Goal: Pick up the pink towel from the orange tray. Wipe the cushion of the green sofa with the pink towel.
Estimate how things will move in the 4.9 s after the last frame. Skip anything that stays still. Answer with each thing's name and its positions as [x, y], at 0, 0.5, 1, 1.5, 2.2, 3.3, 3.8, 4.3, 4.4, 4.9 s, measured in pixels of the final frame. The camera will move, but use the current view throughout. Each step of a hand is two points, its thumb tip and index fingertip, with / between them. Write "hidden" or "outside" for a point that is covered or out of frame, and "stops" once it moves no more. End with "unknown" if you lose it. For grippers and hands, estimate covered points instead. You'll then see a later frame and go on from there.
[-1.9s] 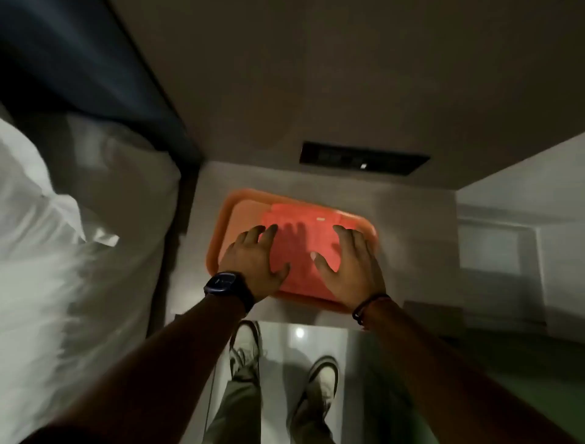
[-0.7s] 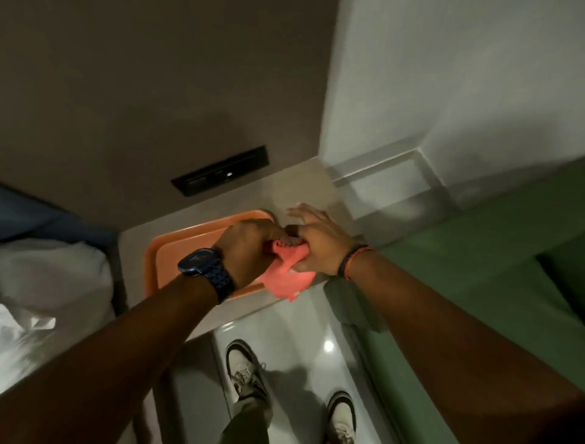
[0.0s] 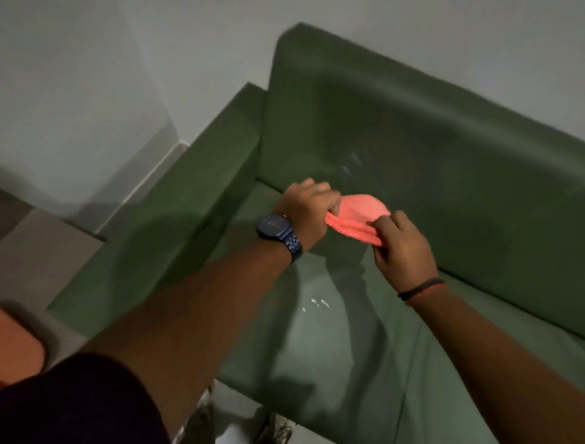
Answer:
pink towel: [358, 219] [329, 296] [314, 308] [315, 316] [318, 300] [379, 171] [385, 182] [386, 177] [384, 177] [381, 185]
left hand: [319, 215]/[328, 218] [272, 340]/[270, 273] [276, 339]/[271, 275] [275, 334]/[274, 282] [301, 289]/[294, 285] [368, 148]/[342, 109] [348, 167]/[334, 118] [352, 165]/[356, 137] [353, 162]/[352, 137] [358, 165]/[364, 160]
right hand: [376, 243]/[374, 230] [321, 289]/[338, 275] [293, 308]/[309, 283] [294, 318]/[312, 292] [326, 273]/[325, 261] [332, 175]/[360, 156] [355, 186]/[377, 165] [359, 190]/[367, 164] [367, 188]/[372, 161] [391, 161]/[390, 163]

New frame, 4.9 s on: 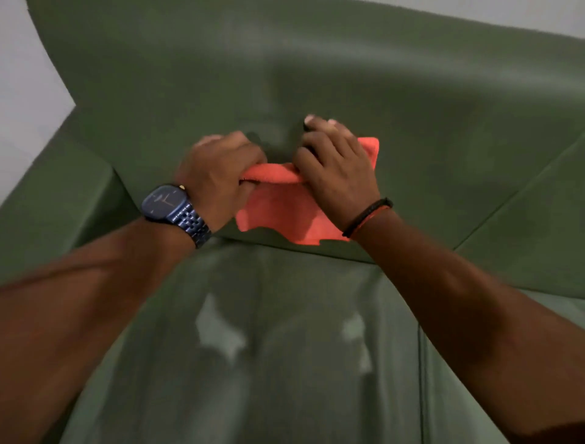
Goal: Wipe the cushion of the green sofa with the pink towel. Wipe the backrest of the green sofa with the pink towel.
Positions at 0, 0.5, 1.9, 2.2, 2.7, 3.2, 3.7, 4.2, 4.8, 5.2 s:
pink towel: [300, 194] outside outside outside outside outside outside outside outside outside
left hand: [248, 175]/[254, 164] outside outside/[503, 384] outside/[503, 391] outside outside outside outside outside outside
right hand: [300, 154]/[300, 157] outside outside/[570, 402] outside/[581, 408] outside/[514, 390] outside outside outside outside outside

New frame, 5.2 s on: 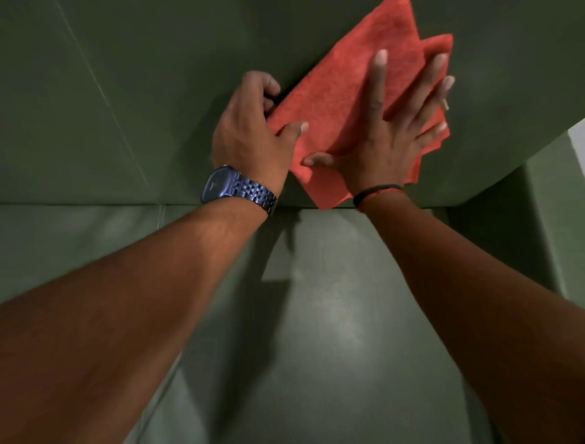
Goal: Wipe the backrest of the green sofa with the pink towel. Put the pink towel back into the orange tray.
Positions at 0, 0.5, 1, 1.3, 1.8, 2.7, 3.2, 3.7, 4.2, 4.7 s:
pink towel: [367, 110] [370, 132] [368, 135] [303, 167] [293, 229] [148, 227] [126, 228] outside hidden hidden
left hand: [313, 124]/[276, 94] [293, 140]/[278, 126] [307, 152]/[290, 143] [266, 140]/[260, 134] [187, 268]/[164, 247] [59, 289]/[33, 248] [86, 292]/[33, 243] outside unknown
right hand: [297, 150]/[389, 66] [309, 159]/[408, 97] [351, 125]/[435, 54] [320, 113]/[320, 107] [306, 192]/[313, 192] [117, 240]/[108, 212] [101, 264]/[76, 226] outside unknown

